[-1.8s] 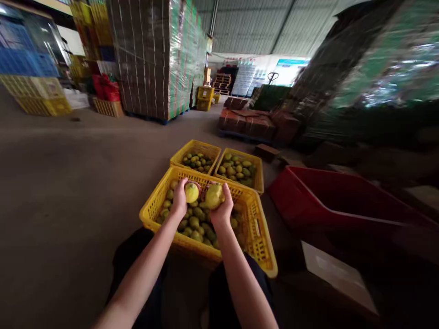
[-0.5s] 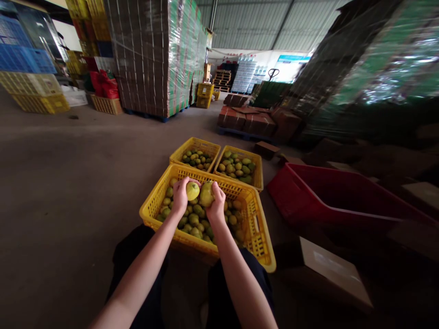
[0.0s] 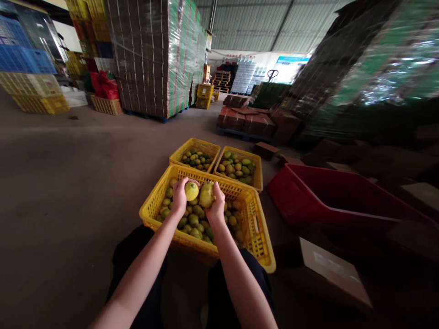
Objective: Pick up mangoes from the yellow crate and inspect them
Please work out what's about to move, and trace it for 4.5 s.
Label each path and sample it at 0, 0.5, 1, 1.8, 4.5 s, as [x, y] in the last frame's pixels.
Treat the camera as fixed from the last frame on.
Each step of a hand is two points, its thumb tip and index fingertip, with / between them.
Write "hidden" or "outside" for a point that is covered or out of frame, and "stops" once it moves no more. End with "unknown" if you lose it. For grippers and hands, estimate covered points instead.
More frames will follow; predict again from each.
small yellow mango: [191, 191] [184, 187] [185, 187] [185, 197] hidden
left hand: [188, 178]/[192, 187] [181, 174]/[186, 177] [185, 171]/[188, 178] [184, 182]/[190, 194] [168, 221]/[166, 225]
right hand: [215, 181]/[208, 188] [217, 177]/[205, 183] [215, 178]/[205, 184] [194, 200]/[200, 192] unknown

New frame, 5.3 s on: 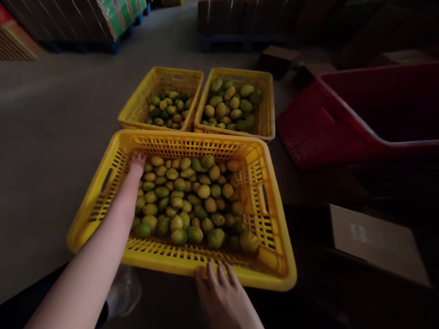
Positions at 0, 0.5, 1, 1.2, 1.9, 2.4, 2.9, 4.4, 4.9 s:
large pale yellow mango: hidden hidden [174, 215] [188, 247] [250, 238] [214, 232] hidden outside [120, 303]
light green mango: hidden hidden hidden hidden hidden [155, 188] [73, 241] [52, 310] [69, 279]
left hand: [143, 162]/[146, 157] [151, 177]/[153, 168] [175, 209]/[179, 205] [186, 219]/[192, 247] unknown
right hand: [201, 286]/[197, 268] [192, 286]/[188, 269] [181, 263]/[191, 217] [167, 270]/[185, 222] [247, 229]/[235, 220] [215, 218]/[203, 210] unknown

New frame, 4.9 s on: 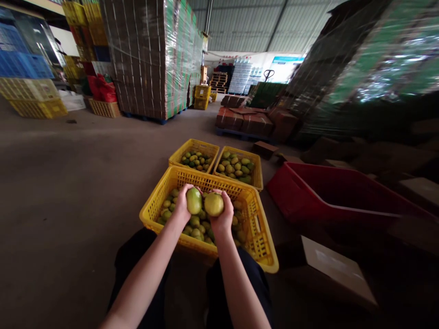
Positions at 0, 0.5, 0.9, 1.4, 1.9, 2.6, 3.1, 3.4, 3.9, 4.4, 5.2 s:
light green mango: [194, 200] [193, 202] [189, 198] [182, 198] [193, 200] [187, 197] [192, 200] [197, 200] [196, 201] [198, 203] [195, 194]
left hand: [193, 185]/[196, 187] [193, 186]/[196, 189] [184, 188]/[191, 186] [180, 188]/[185, 185] [187, 190]/[192, 188] [182, 190]/[190, 186] [187, 193]/[194, 187] [190, 192]/[200, 187] [190, 194]/[198, 190] [191, 196]/[199, 191] [189, 188]/[198, 186]

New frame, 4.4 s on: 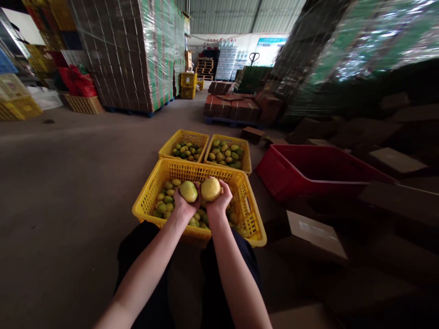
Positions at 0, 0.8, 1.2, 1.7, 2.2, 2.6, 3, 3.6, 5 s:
large pale yellow mango: [211, 189] [205, 186] [208, 185] [210, 191] [212, 184] [212, 185] [211, 188] [210, 188] [155, 172]
light green mango: [189, 191] [185, 183] [181, 182] [181, 186] [190, 181] [191, 182] [189, 186] [189, 186] [139, 182]
left hand: [182, 186]/[189, 180] [179, 177]/[187, 174] [176, 170]/[183, 165] [177, 172]/[179, 170] [184, 174]/[188, 164] [187, 173]/[190, 164] [185, 173]/[187, 169] [185, 173]/[186, 171] [136, 177]/[148, 172]
right hand: [219, 181]/[214, 179] [212, 179]/[209, 179] [217, 174]/[207, 175] [219, 178]/[210, 177] [226, 175]/[218, 171] [224, 175]/[217, 171] [222, 176]/[216, 177] [221, 176]/[217, 178] [147, 141]/[151, 155]

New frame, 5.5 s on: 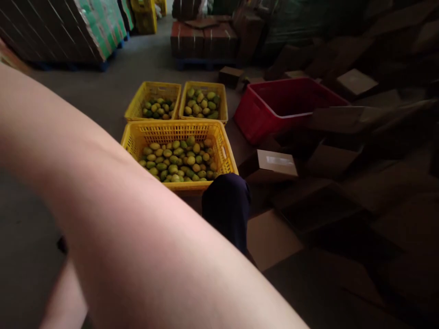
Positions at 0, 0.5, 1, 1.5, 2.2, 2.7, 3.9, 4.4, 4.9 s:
large pale yellow mango: [123, 144] [131, 149] [158, 142] [163, 144] [171, 138] stops
light green mango: [107, 158] [113, 162] [142, 155] stops

